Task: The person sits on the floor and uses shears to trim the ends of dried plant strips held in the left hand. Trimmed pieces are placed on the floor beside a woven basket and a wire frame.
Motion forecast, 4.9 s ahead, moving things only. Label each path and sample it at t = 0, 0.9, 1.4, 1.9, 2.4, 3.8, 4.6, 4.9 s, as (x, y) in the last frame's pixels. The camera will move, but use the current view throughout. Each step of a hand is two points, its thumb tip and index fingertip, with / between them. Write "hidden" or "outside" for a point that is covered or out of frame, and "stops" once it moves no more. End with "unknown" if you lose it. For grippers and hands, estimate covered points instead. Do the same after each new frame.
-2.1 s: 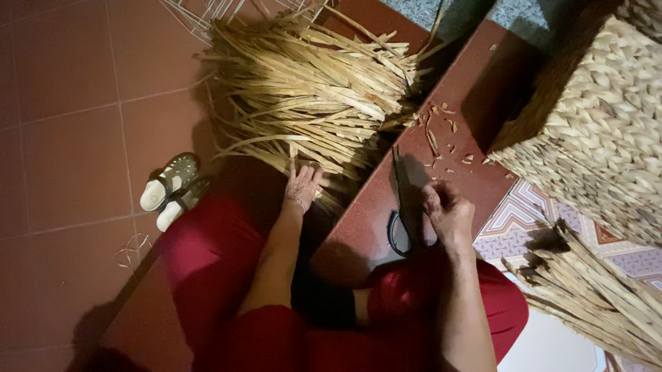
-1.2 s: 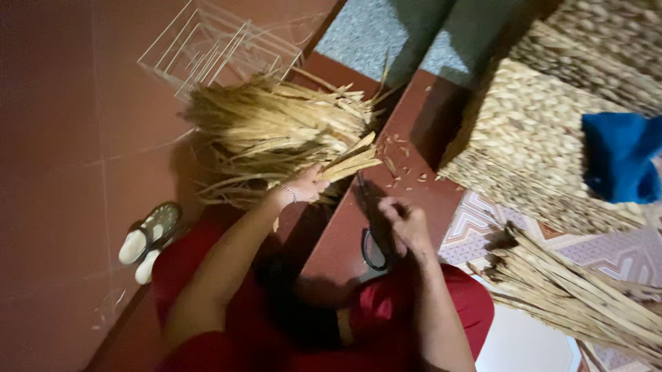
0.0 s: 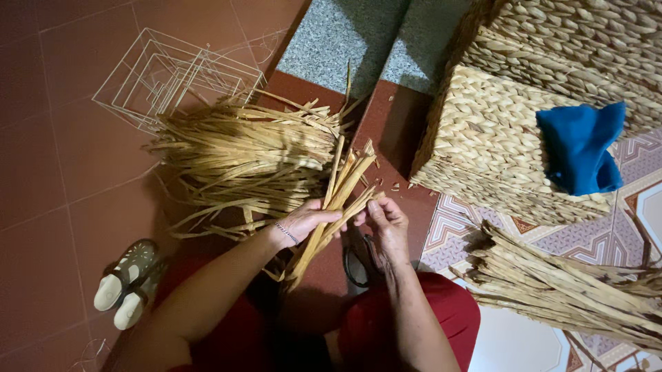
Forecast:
black metal shears: (357, 256) (357, 256) (357, 256) (357, 256) (357, 233) (374, 230) (375, 229) (375, 235)
handful of dried plant strips: (327, 217) (325, 216) (326, 217) (326, 215) (315, 207) stops
left hand: (340, 214)/(347, 216) (344, 221)/(347, 207) (340, 212)/(346, 206) (343, 210)/(348, 208) (335, 204)/(335, 201) (332, 203)/(332, 198) (338, 209)/(336, 204) (333, 197)/(330, 195)
right hand: (372, 202)/(366, 201) (365, 209)/(364, 199) (360, 211)/(361, 202) (359, 212)/(358, 209) (363, 249)/(368, 229) (389, 231)/(364, 223) (383, 229)/(364, 231) (384, 243)/(361, 227)

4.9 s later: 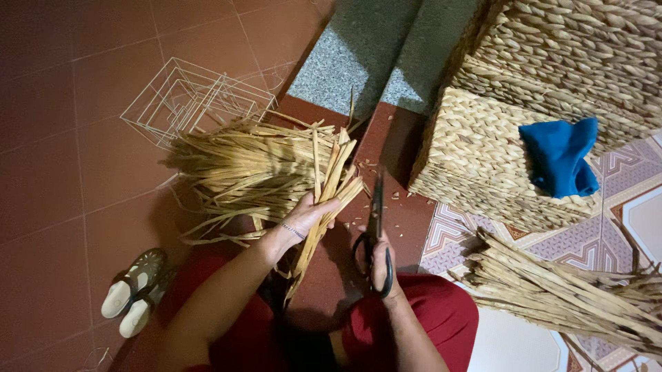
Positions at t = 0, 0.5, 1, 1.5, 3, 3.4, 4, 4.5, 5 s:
black metal shears: (375, 234) (372, 230) (372, 232) (373, 231) (407, 225) (407, 226) (394, 221) (364, 226) (373, 226)
handful of dried plant strips: (322, 211) (320, 211) (321, 214) (324, 217) (342, 233) (344, 240) (330, 232) stops
left hand: (337, 201)/(334, 201) (338, 201)/(338, 202) (337, 204)/(339, 208) (342, 210)/(341, 210) (354, 240)/(353, 233) (358, 252)/(363, 240) (345, 231)/(347, 226) (344, 223)/(345, 212) (343, 221)/(338, 209)
right hand: (384, 241)/(363, 229) (379, 234)/(362, 236) (379, 240)/(359, 229) (377, 240)/(364, 229) (374, 229)/(374, 219) (374, 230)/(380, 215) (384, 231)/(384, 217) (353, 246)/(371, 213) (356, 240)/(379, 210)

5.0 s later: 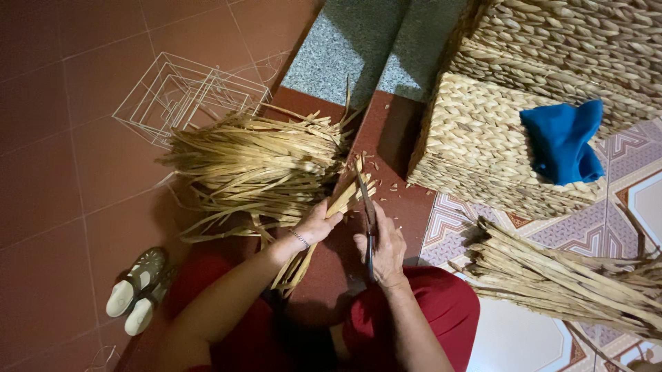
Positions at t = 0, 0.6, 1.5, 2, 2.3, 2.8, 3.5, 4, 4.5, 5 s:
black metal shears: (369, 219) (370, 217) (380, 215) (377, 217) (376, 219) (398, 213) (372, 224) (377, 235) stops
handful of dried plant strips: (325, 222) (325, 220) (326, 222) (322, 218) (322, 217) (322, 214) (317, 211) (334, 226) (348, 238) (344, 245)
left hand: (341, 214)/(336, 201) (341, 214)/(336, 204) (345, 206)/(342, 221) (339, 203)/(332, 223) (336, 202)/(334, 217) (339, 201)/(325, 222) (332, 194)/(334, 201) (351, 218)/(353, 224) (358, 226)/(364, 221) (364, 241)/(368, 236)
right hand: (353, 234)/(376, 202) (357, 232)/(376, 204) (380, 225)/(379, 203) (376, 227)/(381, 205) (375, 228)/(379, 211) (391, 214)/(389, 212) (370, 240)/(381, 219) (363, 226)/(353, 220) (374, 219)/(364, 212) (370, 222)/(366, 213)

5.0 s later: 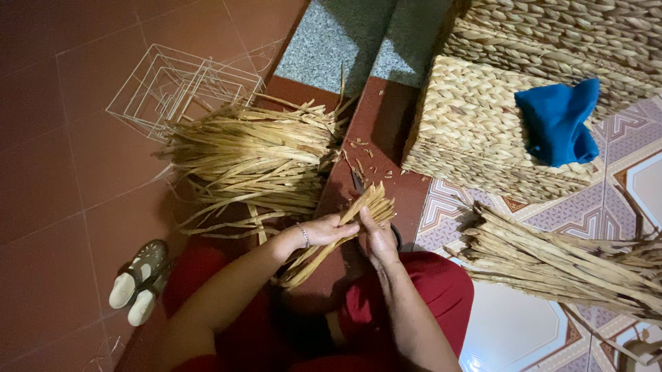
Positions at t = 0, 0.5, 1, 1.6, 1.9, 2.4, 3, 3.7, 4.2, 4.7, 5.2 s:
black metal shears: (376, 225) (376, 225) (376, 225) (376, 225) (376, 225) (376, 225) (376, 225) (368, 228) (398, 256) (375, 217) (367, 211)
handful of dried plant strips: (339, 231) (339, 199) (294, 151) (220, 151) (254, 140) (339, 187) (331, 201) (335, 198) (335, 196) (339, 198) (333, 190)
left hand: (359, 228)/(363, 222) (358, 190)/(358, 201) (294, 128)/(303, 143) (158, 111)/(187, 110) (204, 111)/(231, 119) (352, 207)/(348, 162) (346, 197)/(348, 197) (347, 197)/(347, 193) (345, 189)/(347, 193) (347, 198)/(342, 186) (334, 191)/(334, 182)
right hand: (364, 209)/(360, 199) (335, 233)/(340, 198) (308, 247)/(304, 231) (350, 182)/(346, 170) (364, 159)/(364, 145) (368, 191)/(371, 182) (366, 229)/(372, 223) (358, 240)/(380, 217) (384, 271)/(391, 254) (361, 228)/(387, 204) (363, 220)/(368, 214)

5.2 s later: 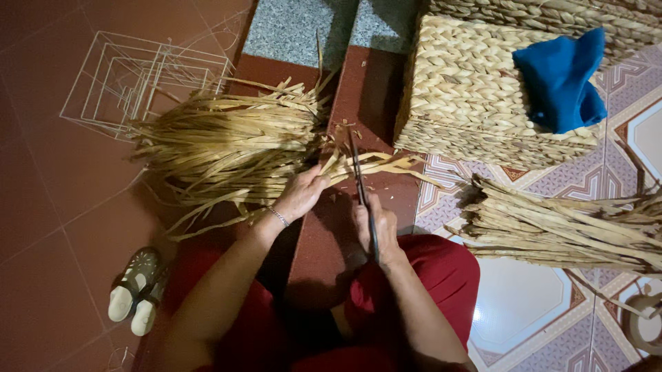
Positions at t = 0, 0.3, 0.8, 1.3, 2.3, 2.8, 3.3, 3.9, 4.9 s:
black metal shears: (363, 196) (409, 193) (390, 191) (391, 198) (379, 196) (380, 203) (379, 194) (383, 194) (368, 197)
handful of dried plant strips: (325, 176) (299, 162) (298, 167) (280, 153) (277, 161) (243, 143) (229, 153) (222, 157) (209, 157)
left hand: (325, 177)/(325, 166) (313, 166)/(317, 158) (313, 171)/(317, 161) (293, 159)/(293, 162) (284, 166)/(281, 171) (243, 144)/(249, 131) (219, 159)/(221, 158) (218, 159)/(221, 160) (194, 157)/(195, 163)
right hand: (360, 206)/(364, 198) (415, 197)/(386, 210) (396, 193)/(377, 185) (407, 193)/(373, 189) (383, 192)/(366, 202) (391, 200)/(357, 220) (397, 192)/(360, 190) (395, 190)/(364, 189) (381, 185)/(355, 208)

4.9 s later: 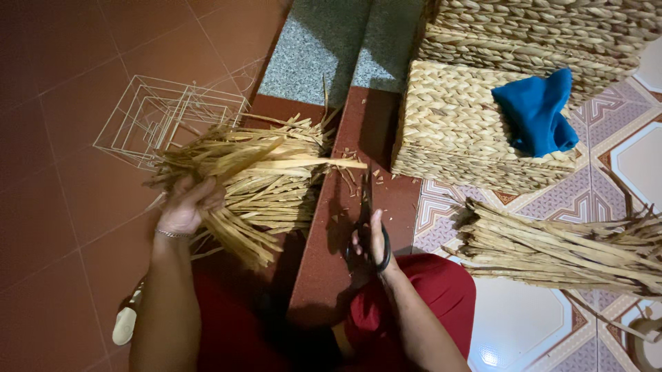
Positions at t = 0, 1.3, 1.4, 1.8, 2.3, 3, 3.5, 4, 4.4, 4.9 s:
black metal shears: (368, 219) (373, 218) (373, 218) (379, 218) (351, 221) (361, 229) (357, 249) (364, 239) stops
handful of dried plant strips: (225, 180) (226, 182) (226, 182) (228, 182) (222, 187) (240, 196) (246, 197) (254, 199) (254, 204) (254, 206)
left hand: (213, 179)/(213, 184) (220, 181)/(218, 193) (219, 183)/(218, 193) (219, 183)/(219, 192) (219, 187)/(221, 189) (251, 202)/(243, 206) (248, 194)/(244, 205) (258, 204)/(259, 197) (260, 211)/(262, 201) (265, 212)/(267, 200)
right hand: (381, 210)/(357, 232) (390, 217)/(357, 206) (388, 216)/(357, 207) (390, 214)/(368, 226) (344, 230)/(363, 221) (362, 245)/(356, 230) (352, 259)/(357, 239) (360, 251)/(367, 234) (361, 247)/(368, 228) (366, 249)/(363, 229)

